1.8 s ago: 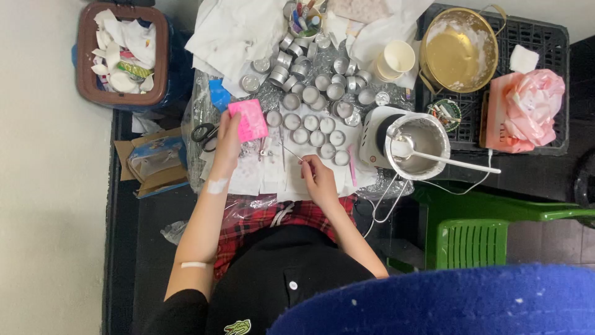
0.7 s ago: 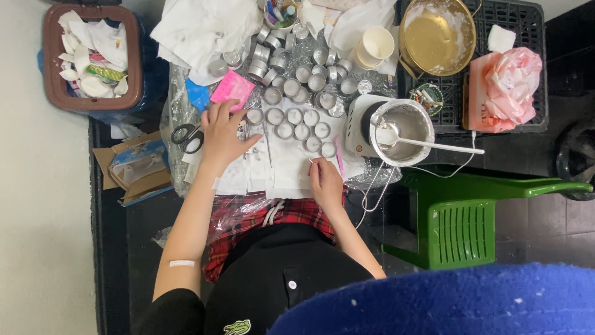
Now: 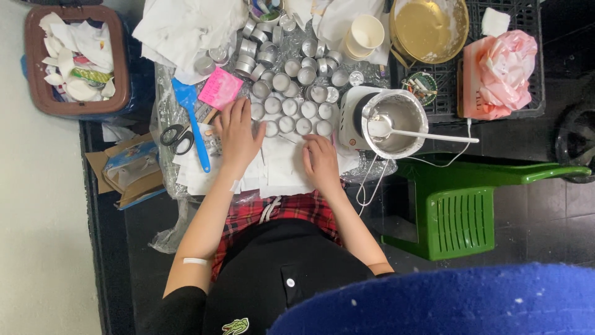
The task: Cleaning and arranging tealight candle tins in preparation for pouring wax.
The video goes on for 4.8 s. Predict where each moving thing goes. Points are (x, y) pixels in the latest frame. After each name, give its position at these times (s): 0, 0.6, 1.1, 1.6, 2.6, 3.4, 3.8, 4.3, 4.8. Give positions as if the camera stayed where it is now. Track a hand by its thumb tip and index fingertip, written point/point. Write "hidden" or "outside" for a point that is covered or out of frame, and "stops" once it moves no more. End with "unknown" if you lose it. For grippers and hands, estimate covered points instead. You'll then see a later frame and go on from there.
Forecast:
thin metal stick: (290, 140) (291, 132) (296, 116) (281, 144) (279, 146) (279, 146) (295, 138) (319, 135) (322, 134)
empty tealight tin: hidden hidden hidden hidden hidden hidden (236, 89) (296, 153) (295, 152)
wax-filled tealight tin: (257, 111) hidden hidden (264, 100) stops
wax-filled tealight tin: (271, 105) (279, 98) (281, 88) stops
wax-filled tealight tin: (289, 107) (297, 102) (298, 90) stops
wax-filled tealight tin: (270, 128) (269, 120) (269, 113) (267, 118) stops
wax-filled tealight tin: (285, 124) (283, 116) (282, 106) stops
wax-filled tealight tin: (303, 127) (300, 119) (299, 108) stops
wax-filled tealight tin: (325, 111) (329, 109) (335, 97) stops
wax-filled tealight tin: (323, 128) (323, 126) (330, 112) stops
left hand: (265, 124)/(247, 102) (278, 128)/(260, 97) (282, 119)/(263, 89) (248, 79)/(244, 58) (259, 79)/(256, 78) (239, 91)/(237, 74) (244, 99)/(236, 75) (299, 164)/(295, 144) (256, 99)/(256, 79)
right hand: (305, 150)/(306, 148) (303, 138)/(301, 137) (306, 122)/(303, 121) (294, 156)/(297, 155) (293, 156)/(295, 155) (293, 155)/(294, 155) (306, 151)/(308, 149) (323, 151)/(317, 157) (321, 152)/(315, 157)

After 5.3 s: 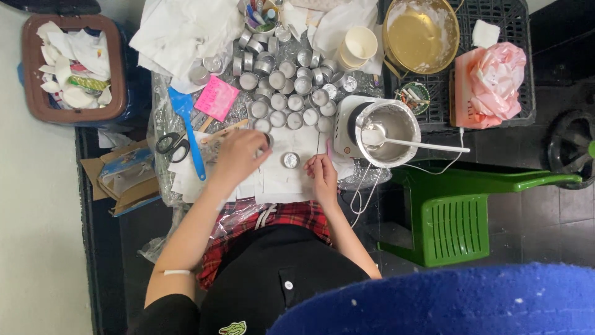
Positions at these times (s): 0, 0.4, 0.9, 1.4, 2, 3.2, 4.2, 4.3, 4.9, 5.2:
thin metal stick: (318, 143) (313, 142) (308, 141) (308, 141) (306, 140) stops
empty tealight tin: (265, 141) (277, 162) (272, 161) stops
left hand: (270, 151)/(261, 149) (283, 152)/(280, 146) (280, 130)/(276, 133) (286, 132)/(289, 124) (282, 127)/(284, 126) (282, 127)/(285, 125) (279, 128)/(286, 125) (276, 129)/(285, 124) (277, 125)/(279, 123) (278, 130)/(278, 131)
right hand: (317, 160)/(310, 164) (310, 158)/(307, 161) (308, 158)/(306, 160) stops

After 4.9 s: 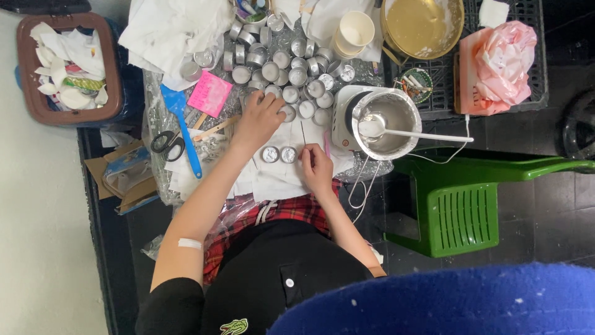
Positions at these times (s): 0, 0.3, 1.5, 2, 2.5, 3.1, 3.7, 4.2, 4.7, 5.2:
empty tealight tin: hidden hidden hidden hidden hidden hidden hidden hidden (284, 83) (277, 143)
left hand: (276, 117)/(278, 115) (278, 122)/(277, 122) (276, 124)/(285, 116) (276, 128)/(274, 126) (282, 120)/(276, 121) (294, 91)/(293, 79) (299, 148)/(296, 135) (300, 108)/(299, 90) (286, 95)/(282, 90) (275, 157)/(280, 141)

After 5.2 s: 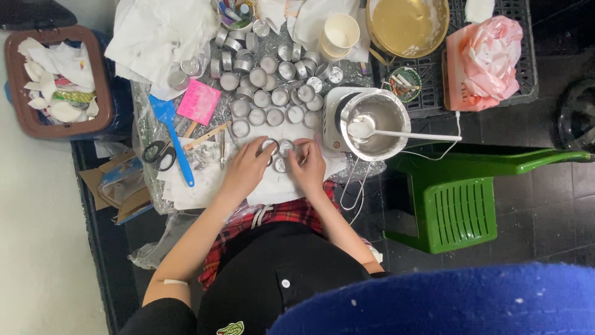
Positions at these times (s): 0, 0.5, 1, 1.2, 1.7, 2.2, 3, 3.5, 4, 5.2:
empty tealight tin: (281, 165) (281, 165) (281, 165) (281, 165) (281, 165) (281, 165) (281, 165) (293, 182) (296, 185) hidden
empty tealight tin: (263, 157) (263, 157) (263, 157) (263, 157) (263, 157) (263, 157) (263, 157) (270, 171) hidden (274, 186)
empty tealight tin: (285, 147) (285, 151) (285, 151) (285, 151) (285, 151) (285, 151) (285, 151) (290, 160) (295, 169) (282, 168)
empty tealight tin: hidden hidden hidden (241, 51) (287, 120) (294, 140) (294, 140) (309, 148) (305, 141) (300, 151)
empty tealight tin: hidden hidden hidden hidden (207, 67) (207, 67) (257, 126) (266, 160) (279, 163) (270, 166)
left hand: (269, 161)/(273, 145) (248, 105)/(248, 96) (263, 83)/(254, 57) (237, 76)/(244, 61) (285, 132)/(288, 124) (261, 111)/(263, 106) (257, 137)/(262, 122) (267, 191)/(278, 177) (280, 185)/(290, 168) (284, 188)/(276, 167)
right hand: (289, 151)/(300, 152) (299, 150)/(309, 159) (298, 150)/(309, 159) (299, 150)/(309, 159) (297, 149)/(307, 158) (302, 149)/(308, 158) (292, 153)/(302, 156) (306, 165)/(312, 158) (303, 170)/(312, 164) (294, 162)/(304, 165)

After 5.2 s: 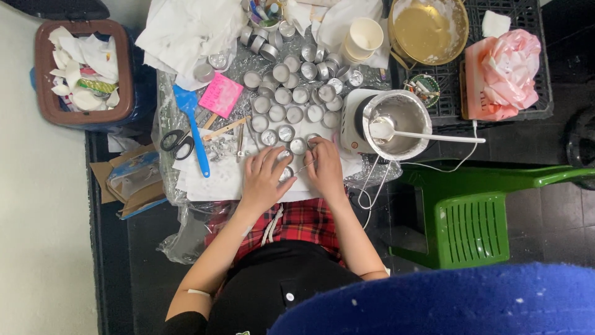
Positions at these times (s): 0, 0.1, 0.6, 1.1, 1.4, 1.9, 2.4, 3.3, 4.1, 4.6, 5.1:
thin metal stick: hidden hidden (321, 183) (322, 180) (311, 169) (315, 168) (317, 203) (315, 177) (307, 164) hidden hidden
empty tealight tin: hidden hidden (311, 157) (311, 157) (309, 160) (306, 167) (302, 174) (308, 170) hidden hidden hidden
empty tealight tin: (313, 141) (314, 141) (316, 136) (316, 136) (316, 136) (315, 141) (313, 150) (319, 154) hidden hidden hidden
empty tealight tin: (218, 60) (218, 60) (223, 52) (243, 81) (307, 126) (313, 127) (312, 131) (312, 131) (307, 137) stops
silver tealight tin: (204, 73) (204, 73) (216, 77) (230, 83) hidden hidden hidden hidden hidden hidden hidden
left hand: (294, 178)/(289, 156) (296, 177)/(290, 156) (230, 64)/(216, 41) (245, 73)/(240, 75) (310, 119)/(305, 113) (305, 128)/(312, 122) (301, 147)/(313, 137) (288, 171)/(289, 164) (286, 163)/(281, 144) (292, 162)/(289, 147) (300, 164)/(296, 142)
right hand: (307, 153)/(316, 156) (307, 153)/(317, 157) (318, 155)/(327, 165) (320, 152)/(327, 162) (310, 151)/(318, 159) (311, 155)/(319, 161) (295, 182)/(320, 181) (314, 165)/(325, 167) (303, 156)/(313, 156) (311, 143)/(317, 140) (311, 133)/(319, 135)

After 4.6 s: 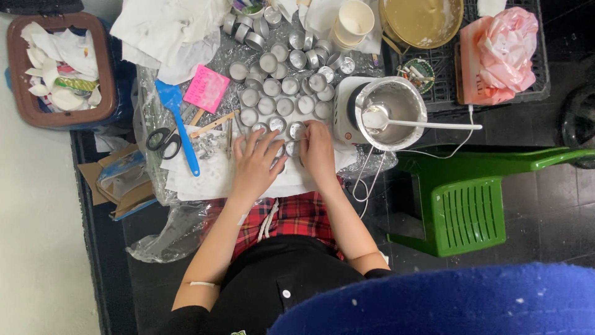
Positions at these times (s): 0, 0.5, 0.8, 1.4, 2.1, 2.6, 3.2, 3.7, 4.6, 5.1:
thin metal stick: hidden hidden hidden (308, 173) (290, 191) (214, 167) hidden hidden hidden hidden
pink-tipped metal tool: hidden hidden hidden hidden hidden (210, 153) (210, 153) (213, 150) (288, 144) (291, 137)
empty tealight tin: hidden hidden (296, 157) (310, 163) (301, 160) (294, 157) (293, 157) (289, 156) hidden hidden
empty tealight tin: (292, 149) (292, 149) (292, 149) (292, 149) (290, 158) (273, 158) stops
empty tealight tin: (278, 150) (279, 153) (280, 155) (260, 160) stops
left hand: (284, 158)/(280, 142) (293, 159)/(287, 137) (290, 160)/(283, 141) (273, 171)/(266, 150) (285, 200)/(282, 196) (220, 176)/(215, 178) (220, 172)/(209, 166) (214, 169)/(203, 159) (276, 170)/(277, 169) (276, 168)/(276, 168)
right hand: (303, 137)/(309, 134) (303, 127)/(311, 129) (307, 150)/(314, 154) (304, 157)/(317, 162) (284, 172)/(291, 169) (291, 162)/(294, 146) (291, 162)/(294, 148) (297, 166)/(301, 157) (284, 146)/(279, 152) (293, 130)/(287, 138)

